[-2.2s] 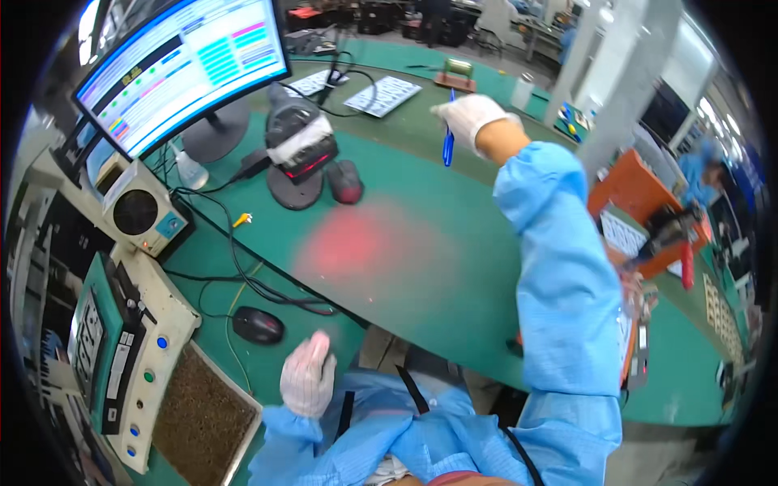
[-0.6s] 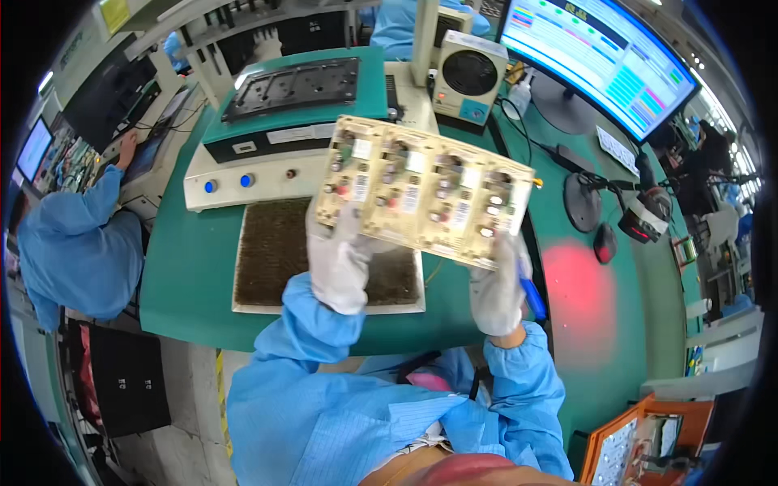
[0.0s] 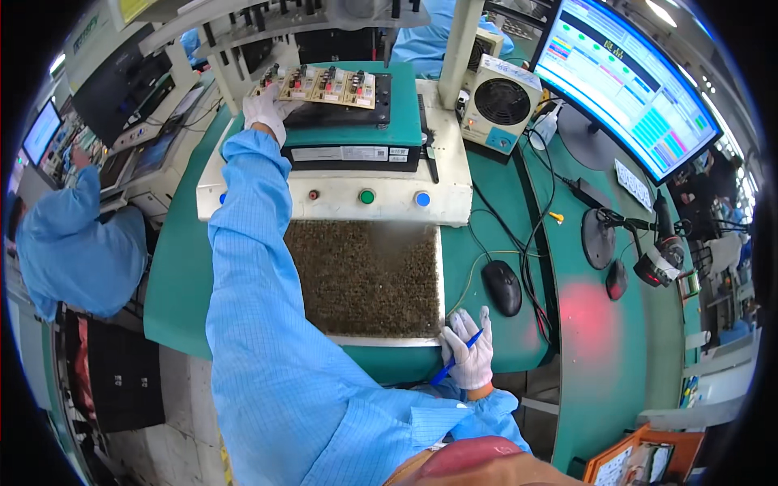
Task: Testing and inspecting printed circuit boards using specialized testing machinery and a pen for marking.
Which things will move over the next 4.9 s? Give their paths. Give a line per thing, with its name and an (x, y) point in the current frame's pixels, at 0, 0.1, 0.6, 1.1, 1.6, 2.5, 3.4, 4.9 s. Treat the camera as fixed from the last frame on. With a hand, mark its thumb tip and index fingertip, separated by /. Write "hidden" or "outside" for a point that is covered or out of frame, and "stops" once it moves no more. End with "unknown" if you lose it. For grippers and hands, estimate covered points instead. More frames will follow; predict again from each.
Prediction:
blue pen: (457, 357) (458, 356) (452, 355) (420, 235) (421, 237) (413, 230) (581, 312) (577, 313)
left hand: (273, 82)/(278, 83) (271, 79)/(280, 82) (279, 96)/(253, 83) (250, 219)/(262, 192) (256, 221)/(262, 195) (241, 219)/(254, 192) (235, 255)/(221, 238) unknown
right hand: (446, 337)/(447, 330) (445, 340)/(446, 332) (443, 340)/(436, 329) (422, 226)/(415, 210) (417, 234)/(413, 208) (408, 231)/(407, 215) (586, 300)/(588, 286) (577, 301)/(578, 293)

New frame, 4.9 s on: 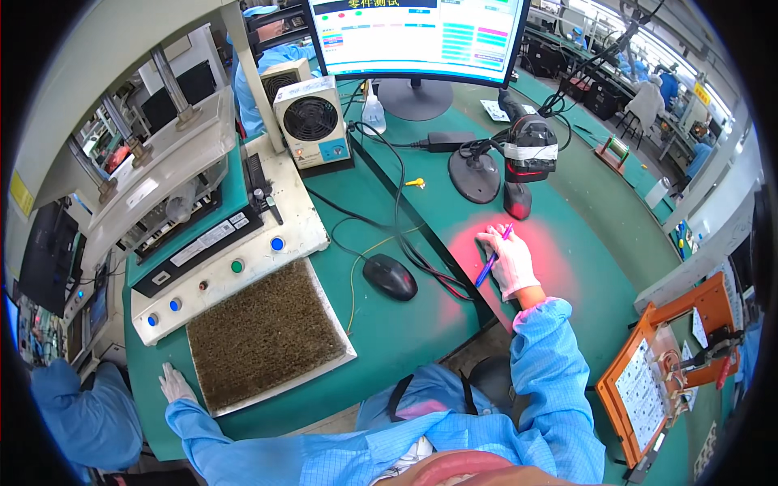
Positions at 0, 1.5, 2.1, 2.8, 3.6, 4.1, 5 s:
blue pen: (494, 256) (493, 261) (494, 257) (495, 256) (499, 254) (522, 277) (585, 376)
four-section circuit board panel: (163, 215) (163, 215) (163, 215) (163, 215) (163, 215) (168, 206) (253, 251)
right hand: (487, 245)/(482, 238) (487, 249)/(481, 241) (490, 246)/(483, 237) (490, 245)/(484, 234) (497, 242)/(486, 232) (517, 264)/(508, 250) (579, 352)/(581, 338)

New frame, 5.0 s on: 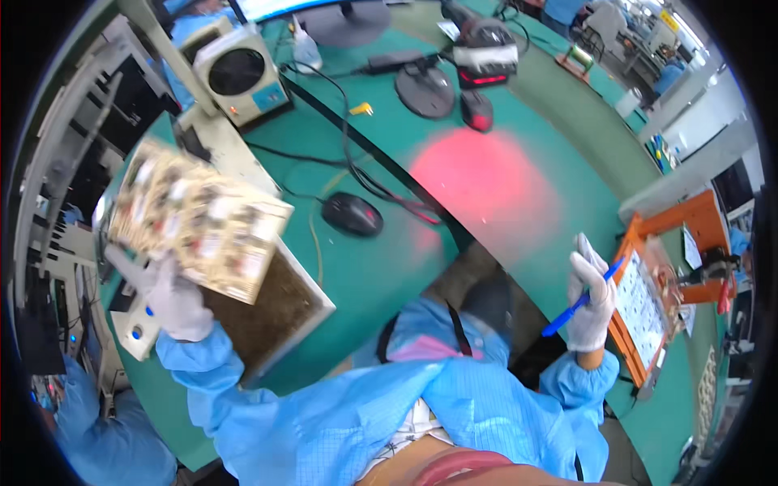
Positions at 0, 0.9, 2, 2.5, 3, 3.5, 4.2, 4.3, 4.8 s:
blue pen: (582, 299) (570, 309) (565, 304) (563, 304) (563, 304) (561, 307) (524, 274) (528, 273) (523, 227)
four-section circuit board panel: (197, 219) (488, 227) (484, 189) (466, 156) (453, 130) (446, 133) (454, 197) (453, 199) (461, 215)
left hand: (165, 252)/(127, 236) (471, 227)/(454, 190) (464, 185)/(453, 150) (445, 154)/(428, 125) (431, 124)/(421, 105) (425, 129)/(415, 109) (443, 202)/(413, 163) (442, 203)/(411, 164) (445, 249)/(423, 190)
right hand: (573, 273)/(574, 259) (555, 286)/(561, 279) (551, 283)/(555, 272) (549, 284)/(553, 272) (545, 284)/(551, 274) (544, 289)/(553, 282) (502, 249)/(498, 259) (504, 251)/(501, 258) (480, 207)/(482, 198)

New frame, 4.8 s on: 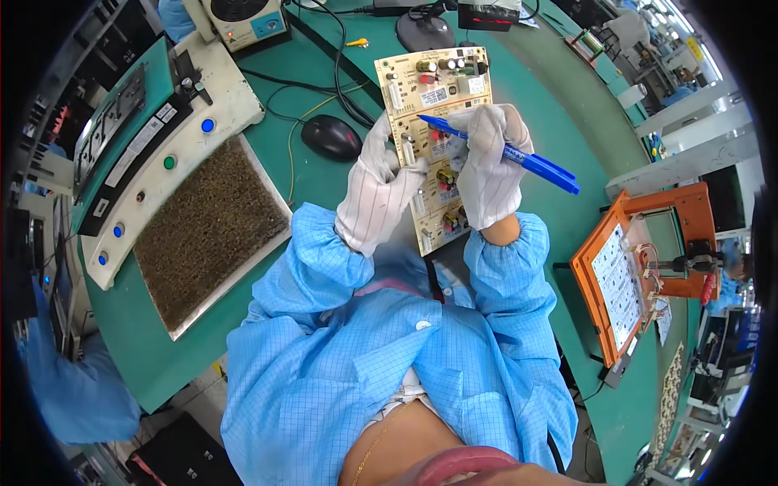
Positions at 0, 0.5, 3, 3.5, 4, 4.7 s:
blue pen: (500, 151) (686, 343) (675, 285) (689, 301) (711, 332) (531, 56)
four-section circuit board panel: (438, 143) (555, 157) (616, 306) (623, 292) (618, 279) (618, 279)
left hand: (416, 168)/(397, 108) (490, 145)/(511, 132) (587, 305)/(608, 312) (584, 336)/(609, 299) (592, 294)/(640, 271) (391, 229)/(400, 190)
right hand: (455, 126)/(458, 116) (712, 333)/(723, 288) (681, 284)/(685, 277) (731, 296)/(733, 289) (729, 282)/(745, 267) (525, 45)/(528, 44)

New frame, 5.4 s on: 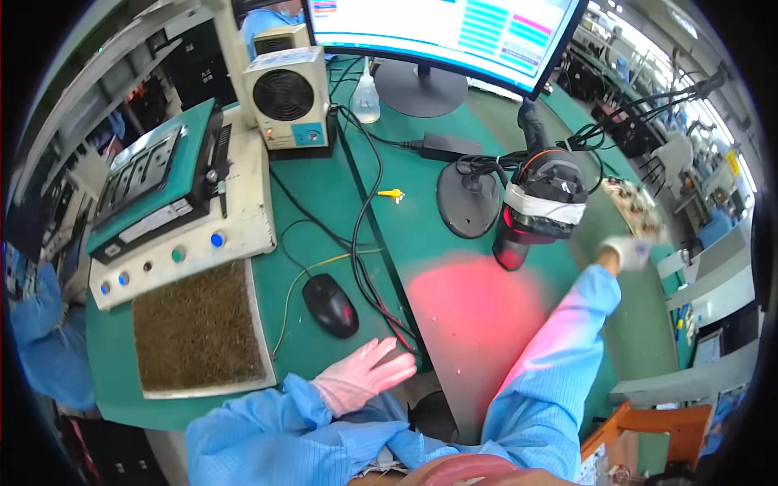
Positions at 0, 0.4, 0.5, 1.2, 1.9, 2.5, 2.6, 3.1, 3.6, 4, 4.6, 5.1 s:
blue pen: (623, 308) (652, 411) (598, 418) (360, 379) (297, 340) (233, 275) (236, 280) (239, 280) (232, 278) (219, 273) outside outside
four-section circuit board panel: (635, 210) (733, 218) (568, 124) (129, 173) (131, 178) (98, 206) (98, 206) (98, 206) (98, 206) hidden hidden hidden
left hand: (382, 389)/(411, 366) (347, 418)/(340, 354) (199, 354)/(201, 272) (106, 192)/(105, 188) (111, 203)/(110, 184) (114, 268)/(112, 253) (127, 298)/(128, 280) (128, 303)/(134, 284) (126, 302)/(130, 284) (124, 301)/(129, 277) (375, 422)/(408, 412) (503, 460)/(520, 453)
right hand: (644, 230)/(643, 230) (678, 350)/(691, 329) (605, 353)/(612, 306) (333, 356)/(343, 315) (274, 315)/(269, 277) (234, 267)/(216, 248) (234, 272)/(218, 253) (240, 274)/(221, 254) (231, 275)/(220, 256) (223, 273)/(226, 268) unknown

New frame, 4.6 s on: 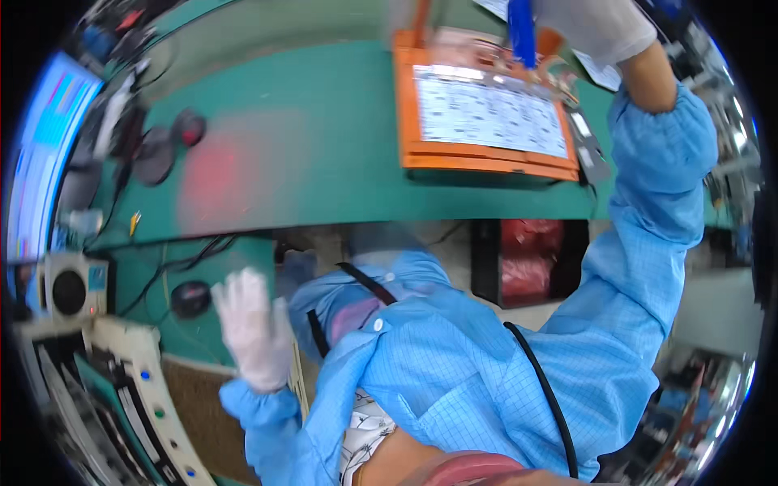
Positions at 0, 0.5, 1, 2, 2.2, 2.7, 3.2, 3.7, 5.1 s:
blue pen: (521, 27) (563, 51) (644, 48) (612, 91) (584, 71) (666, 72) (176, 273) (253, 317) (271, 328)
four-section circuit board panel: (490, 113) (490, 113) (490, 113) (589, 50) (578, 47) hidden hidden hidden hidden
left hand: (274, 304)/(253, 272) (396, 187)/(398, 166) (404, 179)/(408, 158) (332, 198)/(328, 176) (336, 194)/(334, 173) (353, 188)/(353, 170) (193, 377)/(163, 385) (261, 354)/(253, 339) (257, 353)/(245, 336)
right hand: outside (526, 8)/outside unknown

